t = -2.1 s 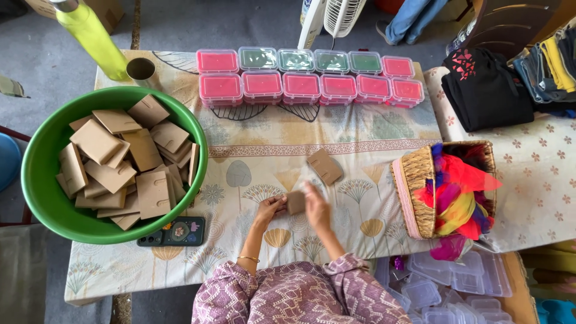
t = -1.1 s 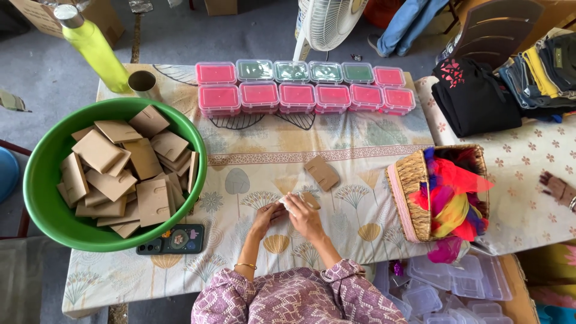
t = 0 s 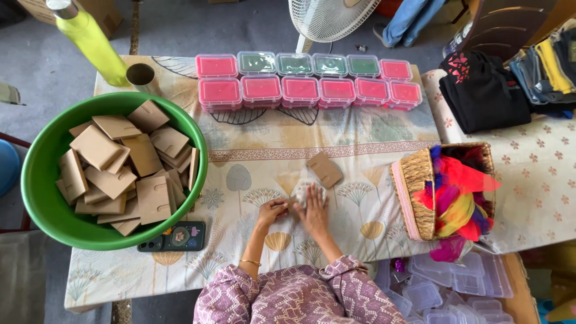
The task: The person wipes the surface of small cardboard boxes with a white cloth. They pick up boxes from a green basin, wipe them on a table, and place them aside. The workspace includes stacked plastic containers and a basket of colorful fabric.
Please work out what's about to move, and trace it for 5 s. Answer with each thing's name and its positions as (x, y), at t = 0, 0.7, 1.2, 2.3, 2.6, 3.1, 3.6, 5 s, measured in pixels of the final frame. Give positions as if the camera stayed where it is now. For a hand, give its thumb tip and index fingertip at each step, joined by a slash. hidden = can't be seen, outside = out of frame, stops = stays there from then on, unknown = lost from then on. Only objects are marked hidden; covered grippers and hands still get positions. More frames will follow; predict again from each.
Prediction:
small brown cardboard box: (303, 201) (300, 195) (300, 198) (275, 186) (269, 182) stops
small brown cardboard box: (325, 170) (325, 170) (325, 170) (315, 199) (300, 208) (295, 207) (301, 205) (296, 212)
white wiping cloth: (309, 192) (320, 191) (328, 178) (330, 208) (319, 203) (304, 196) (289, 206) (303, 201)
left hand: (286, 205)/(287, 201) (279, 195)/(285, 199) (285, 197)/(287, 199) (278, 186)/(273, 185) (289, 200)/(287, 203) (277, 200)/(284, 207) (277, 202)/(283, 207) (284, 202)/(288, 207)
right hand: (295, 204)/(308, 184) (315, 191)/(316, 189) (317, 179)/(339, 161) (317, 215)/(326, 196) (312, 211)/(320, 192) (293, 208)/(293, 190) (278, 220)/(282, 199) (306, 206)/(309, 197)

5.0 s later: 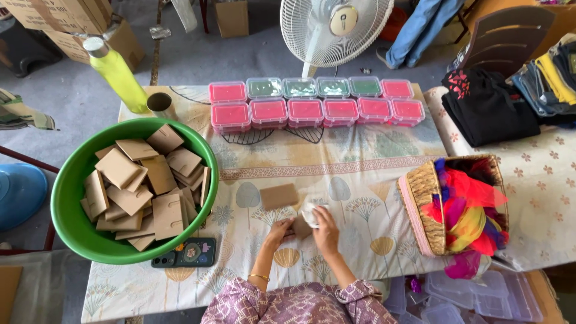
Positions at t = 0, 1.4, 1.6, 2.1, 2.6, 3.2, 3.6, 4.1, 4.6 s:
small brown cardboard box: (304, 226) (307, 217) (301, 224) (308, 217) (306, 212) (309, 218) (306, 223) (306, 219) (299, 221)
white wiping cloth: (311, 214) (297, 217) (312, 206) (299, 215) (327, 203) (295, 216) (309, 212) (301, 213) (323, 217)
left hand: (293, 216)/(296, 221) (285, 218)/(291, 218) (287, 216)/(293, 218) (286, 216)/(292, 219) (284, 213)/(292, 219) (284, 218)/(291, 219) (287, 217)/(293, 222) (286, 215)/(293, 221) (281, 217)/(290, 219)
right hand: (313, 219)/(316, 211) (283, 237)/(290, 211) (297, 221)/(305, 201) (290, 231)/(297, 210) (325, 207)/(324, 200) (284, 234)/(291, 210) (287, 232)/(299, 209) (296, 228)/(302, 208) (312, 215)/(319, 212)

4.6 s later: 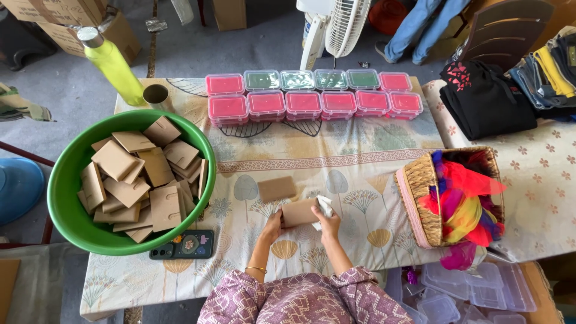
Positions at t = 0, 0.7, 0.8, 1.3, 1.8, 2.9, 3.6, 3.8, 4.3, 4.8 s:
white wiping cloth: (324, 208) (311, 196) (311, 196) (307, 199) (304, 205) (311, 198) (318, 197) (298, 206) (308, 198) (320, 205)
right hand: (313, 206)/(319, 203) (297, 214)/(304, 194) (304, 208)/(309, 192) (299, 217)/(300, 199) (293, 221)/(300, 202) (300, 211)/(306, 193) (300, 212)/(315, 191) (280, 232)/(293, 202) (303, 209)/(308, 197) (319, 208)/(321, 199)

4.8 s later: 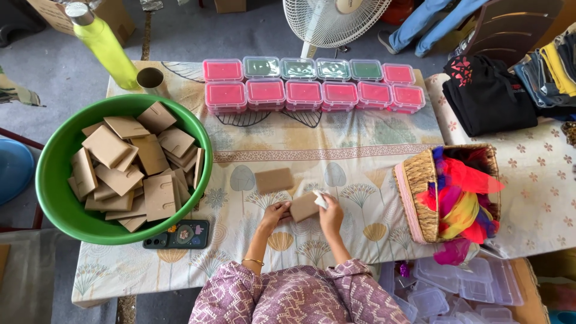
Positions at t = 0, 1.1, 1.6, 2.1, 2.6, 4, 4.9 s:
white wiping cloth: (320, 199) (312, 192) (307, 195) (324, 195) (315, 193) (314, 194) (307, 193)
right hand: (320, 202)/(322, 193) (288, 216)/(305, 189) (311, 206)/(305, 192) (325, 198)/(327, 189) (298, 210)/(315, 186) (299, 212)/(306, 193) (293, 212)/(301, 191)

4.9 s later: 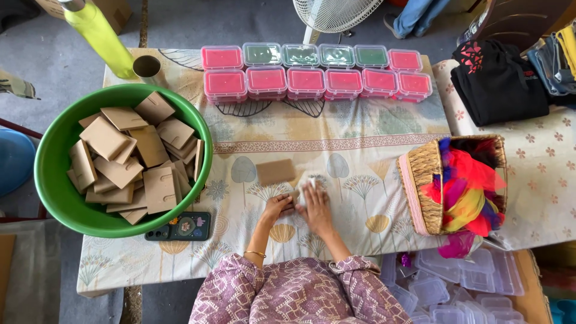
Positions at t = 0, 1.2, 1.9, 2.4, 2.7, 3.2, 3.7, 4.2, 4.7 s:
white wiping cloth: (310, 185) (311, 195) (303, 197) (331, 189) (301, 194) (315, 187) (327, 183) (300, 195) (308, 186)
right hand: (295, 205)/(303, 183) (310, 203)/(309, 191) (298, 207)/(302, 191) (326, 192)/(331, 183) (285, 220)/(294, 193) (292, 211)/(313, 183) (324, 190)/(327, 178) (281, 222)/(293, 194) (284, 211)/(306, 184)

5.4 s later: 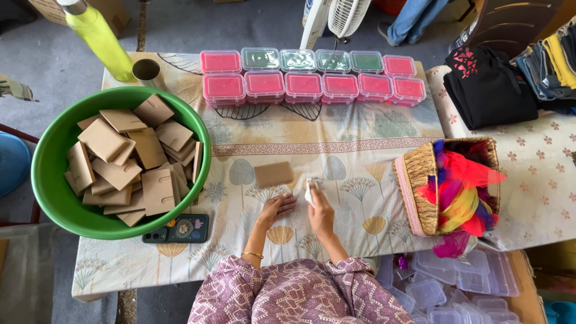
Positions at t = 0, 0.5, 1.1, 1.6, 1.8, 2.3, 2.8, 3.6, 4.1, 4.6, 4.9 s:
white wiping cloth: (311, 190) (323, 196) (300, 192) (316, 191) (301, 199) (311, 187) (315, 188) (330, 183) (294, 196) (307, 187) (343, 185)
right hand: (306, 200)/(309, 185) (324, 198)/(325, 190) (300, 203)/(298, 189) (315, 198)/(315, 186) (286, 215)/(291, 194) (287, 212)/(303, 187) (291, 205)/(311, 181) (322, 185)/(326, 180) (274, 221)/(285, 191) (307, 196)/(307, 182) (339, 189)/(344, 180)

